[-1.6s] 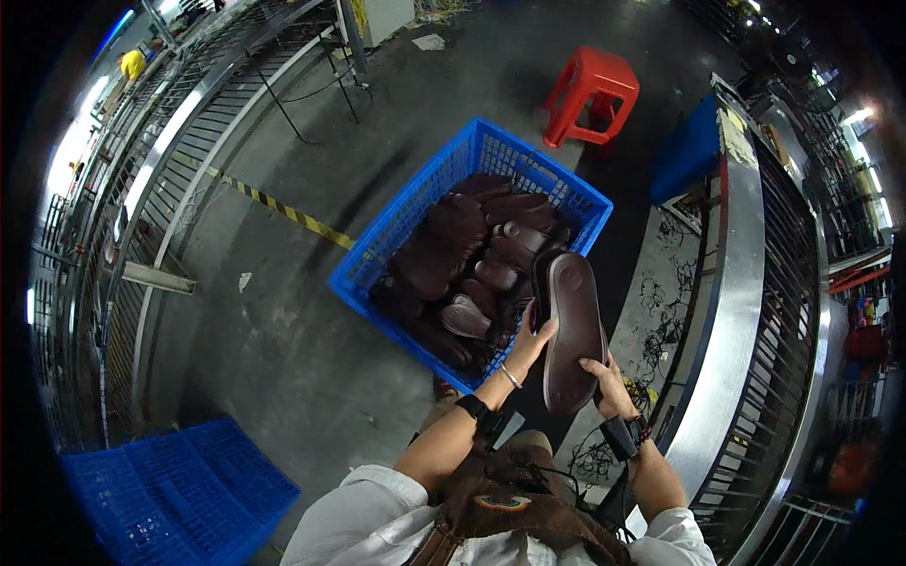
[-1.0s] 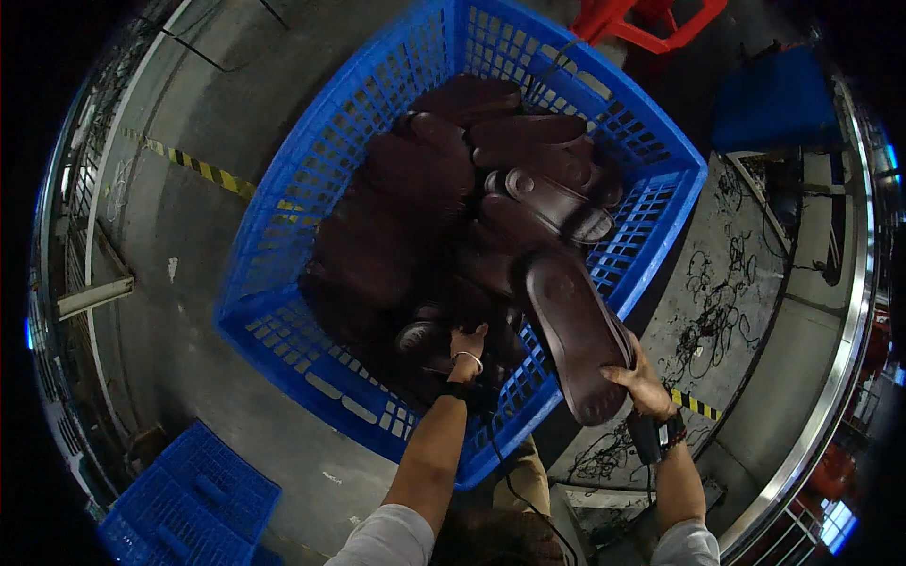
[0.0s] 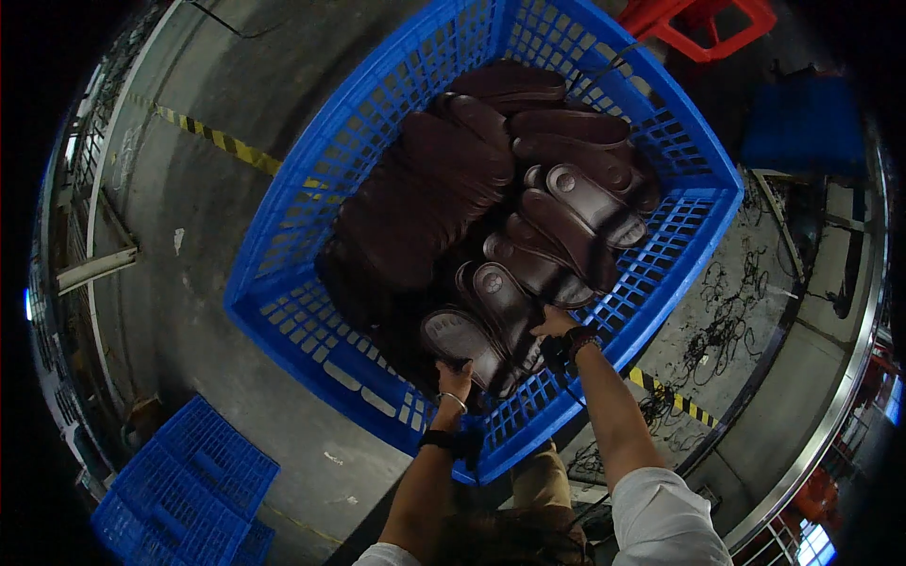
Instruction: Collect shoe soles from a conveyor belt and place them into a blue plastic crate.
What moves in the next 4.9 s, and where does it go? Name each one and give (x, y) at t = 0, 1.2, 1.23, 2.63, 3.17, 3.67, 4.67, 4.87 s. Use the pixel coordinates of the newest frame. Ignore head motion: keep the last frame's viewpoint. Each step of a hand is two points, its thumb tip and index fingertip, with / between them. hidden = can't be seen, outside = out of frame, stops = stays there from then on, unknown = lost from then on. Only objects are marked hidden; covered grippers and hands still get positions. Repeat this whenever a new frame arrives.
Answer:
stack of brown shoe soles: (462, 347) (432, 507) (432, 507) hidden hidden hidden hidden hidden
stack of brown shoe soles: (510, 303) (477, 490) stops
stack of brown shoe soles: hidden hidden hidden outside (683, 554) outside outside outside
left hand: (460, 362)/(443, 357) (435, 475)/(423, 426) (459, 491)/(453, 444) outside (658, 565)/(651, 557) outside/(680, 560) outside outside
right hand: (529, 341)/(540, 319) outside/(613, 553) outside/(605, 559) outside outside outside outside outside

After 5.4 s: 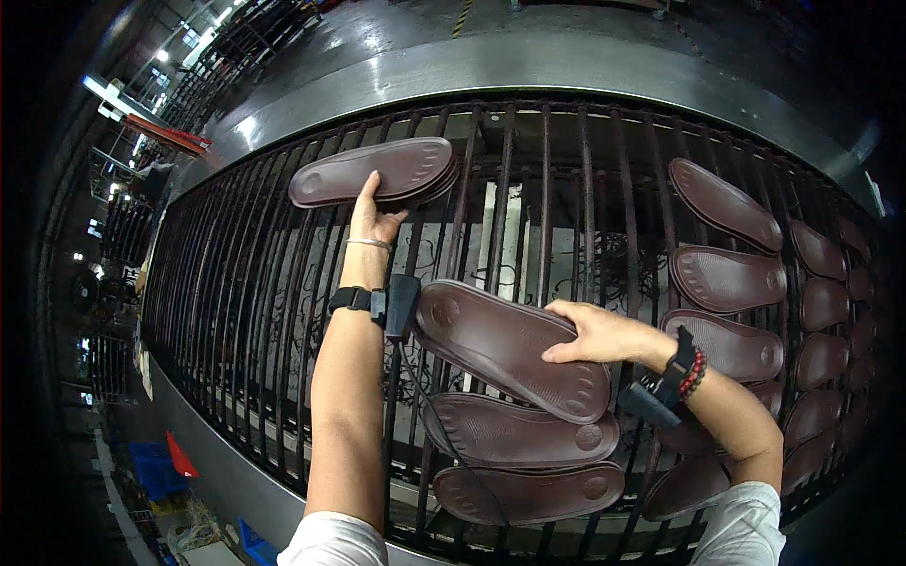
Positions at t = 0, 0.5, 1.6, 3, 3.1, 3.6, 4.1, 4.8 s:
stack of brown shoe soles: (371, 171) (354, 196) (319, 513) outside outside outside stops
stack of brown shoe soles: (512, 348) (527, 352) (455, 541) outside outside outside stops
left hand: (375, 169)/(377, 169) (364, 204)/(369, 197) (319, 539)/(325, 517) outside outside outside outside outside
right hand: (551, 351)/(550, 318) (570, 363)/(561, 326) (529, 532)/(505, 454) outside outside outside/(337, 564) (297, 540)/(292, 535) (280, 519)/(281, 517)

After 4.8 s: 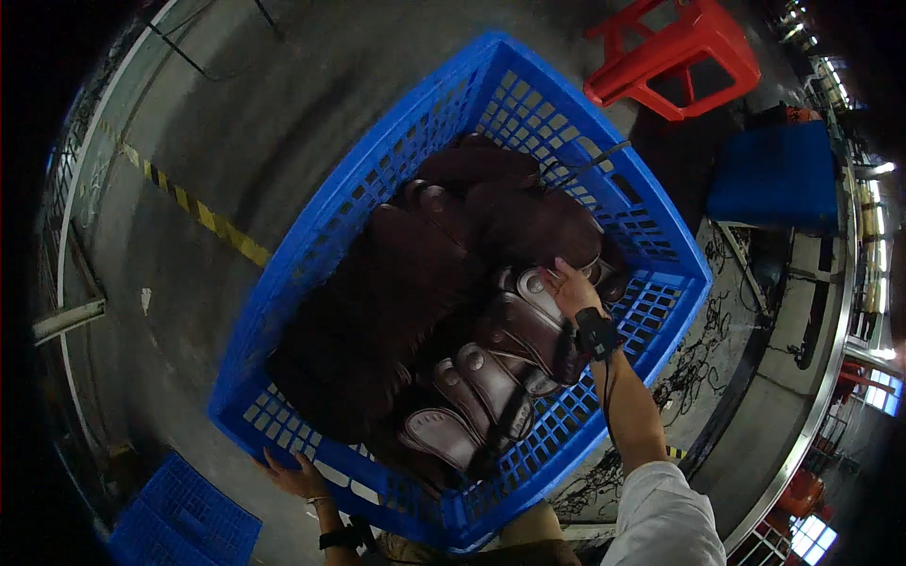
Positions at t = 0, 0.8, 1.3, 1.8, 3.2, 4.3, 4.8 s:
bunch of dark brown shoe soles: (538, 224) (551, 245) (592, 236) (589, 226) stops
bunch of dark brown shoe soles: (478, 167) (478, 167) (478, 167) (474, 164) (490, 150) (475, 144) (475, 144)
left hand: (289, 448)/(264, 445) (350, 200)/(316, 199) (344, 207)/(307, 199) (341, 207)/(304, 197) (339, 206)/(307, 196) (344, 201)/(314, 189) unknown
right hand: (559, 259)/(557, 256) (563, 261)/(570, 241) (621, 251)/(624, 238) (515, 158)/(519, 146) (518, 177)/(525, 155) (421, 256)/(439, 223) (418, 283)/(438, 238)

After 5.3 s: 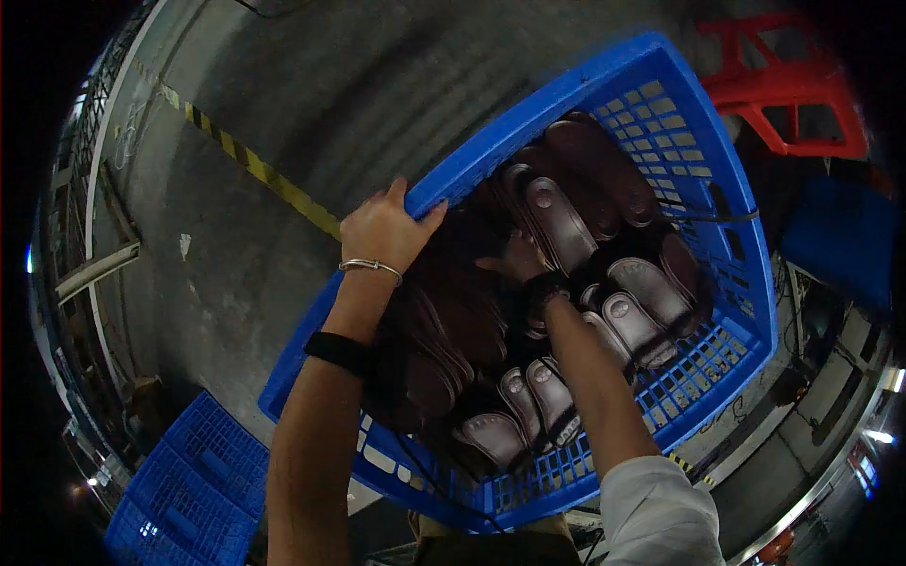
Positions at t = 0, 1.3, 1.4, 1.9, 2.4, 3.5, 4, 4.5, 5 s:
bunch of dark brown shoe soles: (478, 262) (461, 264) (480, 263) (490, 275) (484, 278) (587, 366) hidden hidden hidden
left hand: (437, 205)/(398, 185) (417, 214)/(375, 194) (442, 208)/(396, 184) (431, 210)/(394, 193) (428, 209)/(389, 192) (447, 498)/(431, 473) outside outside outside
right hand: (480, 263)/(517, 232) (426, 257)/(441, 218) (446, 248)/(457, 213) (471, 248)/(484, 217) (447, 246)/(458, 203) (660, 538)/(670, 519) outside outside outside

